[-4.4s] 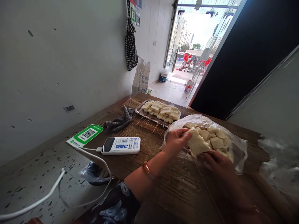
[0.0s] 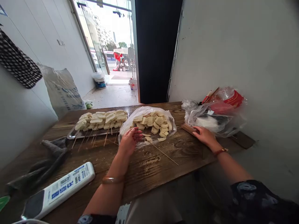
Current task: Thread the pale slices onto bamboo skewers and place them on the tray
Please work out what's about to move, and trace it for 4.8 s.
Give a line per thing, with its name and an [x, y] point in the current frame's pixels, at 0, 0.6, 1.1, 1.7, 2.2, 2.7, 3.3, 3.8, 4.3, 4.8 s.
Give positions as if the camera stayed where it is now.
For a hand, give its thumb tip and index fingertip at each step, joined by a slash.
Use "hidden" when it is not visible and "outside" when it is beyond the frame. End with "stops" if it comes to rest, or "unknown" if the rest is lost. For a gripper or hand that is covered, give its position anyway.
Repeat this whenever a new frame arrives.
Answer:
bundle of bamboo skewers: [199, 135] [196, 142] [199, 143] [204, 144] stops
left hand: [136, 129]/[138, 128] [137, 129]/[137, 128] [138, 126]/[134, 118] [136, 117]/[138, 111] [138, 135]/[140, 136] [135, 134]/[139, 134] [143, 128]/[140, 133] [141, 116]/[143, 124] [138, 123]/[141, 114] [143, 129]/[145, 125]
right hand: [194, 132]/[193, 128] [189, 141]/[189, 137] [159, 116]/[157, 105] [162, 106]/[159, 112] [154, 131]/[157, 137] [152, 143]/[149, 135] [155, 114]/[154, 116] [153, 115]/[151, 108] [152, 120]/[149, 119] [160, 122]/[157, 116]

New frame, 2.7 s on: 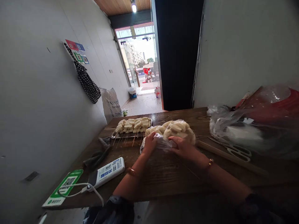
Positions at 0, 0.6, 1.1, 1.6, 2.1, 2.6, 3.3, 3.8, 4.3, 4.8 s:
bundle of bamboo skewers: [229, 157] [229, 157] [229, 157] [229, 157] [229, 157] [225, 154] [223, 146] [180, 148] [183, 150] [220, 150]
left hand: [156, 138]/[159, 139] [162, 133]/[160, 138] [161, 123]/[163, 130] [159, 128]/[162, 121] [163, 134]/[165, 131] [163, 133]/[164, 128] [163, 138]/[164, 136] [167, 144]/[168, 145] [161, 139]/[161, 142] [155, 135]/[155, 137]
right hand: [170, 148]/[167, 140] [174, 121]/[173, 123] [171, 122]/[170, 115] [172, 126]/[169, 125] [179, 129]/[175, 123] [215, 152]/[214, 145] [219, 149]/[223, 146] [180, 153]/[183, 149] [184, 155]/[186, 151] [217, 150]/[217, 144]

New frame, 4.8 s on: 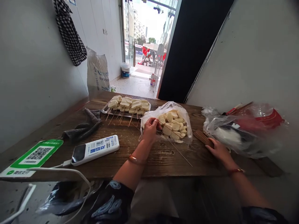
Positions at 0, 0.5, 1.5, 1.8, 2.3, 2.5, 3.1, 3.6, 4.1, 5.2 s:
single bamboo skewer: [181, 154] [182, 153] [206, 154] stops
single bamboo skewer: [171, 129] [173, 125] [170, 131] [175, 122] [175, 120] [175, 121] [174, 121] [173, 126] [169, 128] [169, 130]
pale squarish slice: hidden hidden hidden [167, 130] [167, 128] [168, 131] [163, 123] [161, 119] [158, 118] [158, 118]
left hand: [159, 119]/[157, 121] [156, 117]/[153, 119] [164, 122]/[161, 124] [164, 126]/[163, 126] [166, 132]/[165, 126] [166, 133]/[165, 131] [165, 121]/[162, 119] [164, 119]/[161, 117] [159, 117]/[157, 115] [161, 117]/[157, 115]
right hand: [207, 144]/[207, 139] [178, 150]/[177, 151] [173, 135]/[170, 131] [174, 125]/[170, 124] [175, 122]/[172, 123] [175, 123]/[172, 124] [175, 124]/[171, 121] [172, 127]/[168, 124] [171, 131]/[165, 126] [169, 132]/[163, 128]

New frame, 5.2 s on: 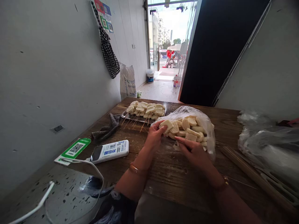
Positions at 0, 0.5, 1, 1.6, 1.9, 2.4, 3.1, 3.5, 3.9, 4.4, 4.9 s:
single bamboo skewer: [180, 141] [180, 139] [179, 139] [178, 139] [179, 139] [181, 140] [180, 140] [181, 139] [184, 139] [185, 135] [198, 128]
pale squarish slice: [166, 126] [170, 127] [170, 129] [169, 128] [169, 128] [170, 130] [170, 131] [173, 130] [177, 132] [180, 130] [198, 121]
left hand: [169, 125]/[167, 121] [171, 128]/[169, 123] [171, 129]/[170, 124] [166, 124]/[169, 124] [168, 126]/[171, 124] [170, 128]/[174, 126] [169, 128]/[172, 123] [171, 127]/[174, 126] [176, 130]/[179, 129] [176, 128]/[177, 124] [175, 132]/[176, 126]
right hand: [180, 144]/[174, 138] [178, 142]/[173, 136] [178, 142]/[173, 136] [178, 143]/[174, 137] [178, 142]/[175, 138] [180, 143]/[177, 139] [179, 143]/[176, 140] [179, 141]/[175, 139] [179, 139]/[178, 143] [183, 136]/[180, 138] [201, 128]/[196, 129]

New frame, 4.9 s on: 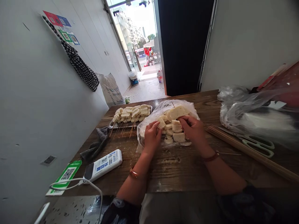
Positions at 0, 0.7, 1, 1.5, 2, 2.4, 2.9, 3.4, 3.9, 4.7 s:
single bamboo skewer: [179, 119] [178, 122] [172, 128] [167, 136] stops
pale squarish slice: [177, 113] [173, 114] [167, 123] [161, 131] [161, 133] [161, 133] [161, 133] stops
pale oval slice: [161, 124] [158, 120] [152, 119] [148, 121] [147, 122] [147, 123] [148, 123] [151, 123] [153, 124] [150, 128]
left hand: [161, 129]/[161, 123] [156, 124]/[155, 121] [148, 122]/[151, 120] [149, 125]/[145, 118] [146, 123]/[145, 120] [145, 122]/[145, 120] [148, 124]/[147, 121] [152, 124]/[150, 120] [152, 125]/[151, 120] [148, 126]/[151, 121]
right hand: [180, 119]/[178, 120] [177, 121]/[174, 123] [171, 128]/[169, 131] [166, 136]/[166, 139] [166, 138]/[166, 141] [165, 139]/[165, 141] [166, 138]/[165, 140] [166, 136]/[166, 139] [165, 136]/[166, 139] [167, 138]/[167, 138]

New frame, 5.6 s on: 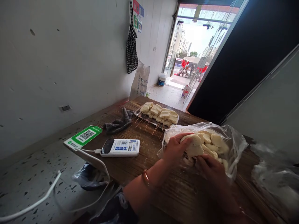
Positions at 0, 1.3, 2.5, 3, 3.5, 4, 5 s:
single bamboo skewer: [198, 157] [205, 152] [226, 149] [227, 150] [229, 150] [229, 149] [201, 159]
pale squarish slice: [195, 150] [200, 145] [227, 143] [229, 143] [226, 141] [226, 141] [197, 152]
pale oval slice: [191, 141] [197, 136] [224, 131] [226, 131] [228, 130] [228, 130] [189, 143]
small pale slice: hidden hidden [206, 165] [193, 143] [200, 145] [203, 161] [181, 129]
left hand: [194, 139]/[195, 135] [193, 136]/[191, 130] [200, 168]/[205, 164] [194, 147]/[192, 140] [205, 158]/[204, 154] [202, 164]/[206, 159] [181, 128]/[178, 124]
right hand: [197, 157]/[196, 159] [206, 151]/[201, 153] [227, 148]/[221, 150] [229, 148]/[223, 148] [232, 149]/[225, 149] [232, 148]/[224, 149] [202, 158]/[198, 159]

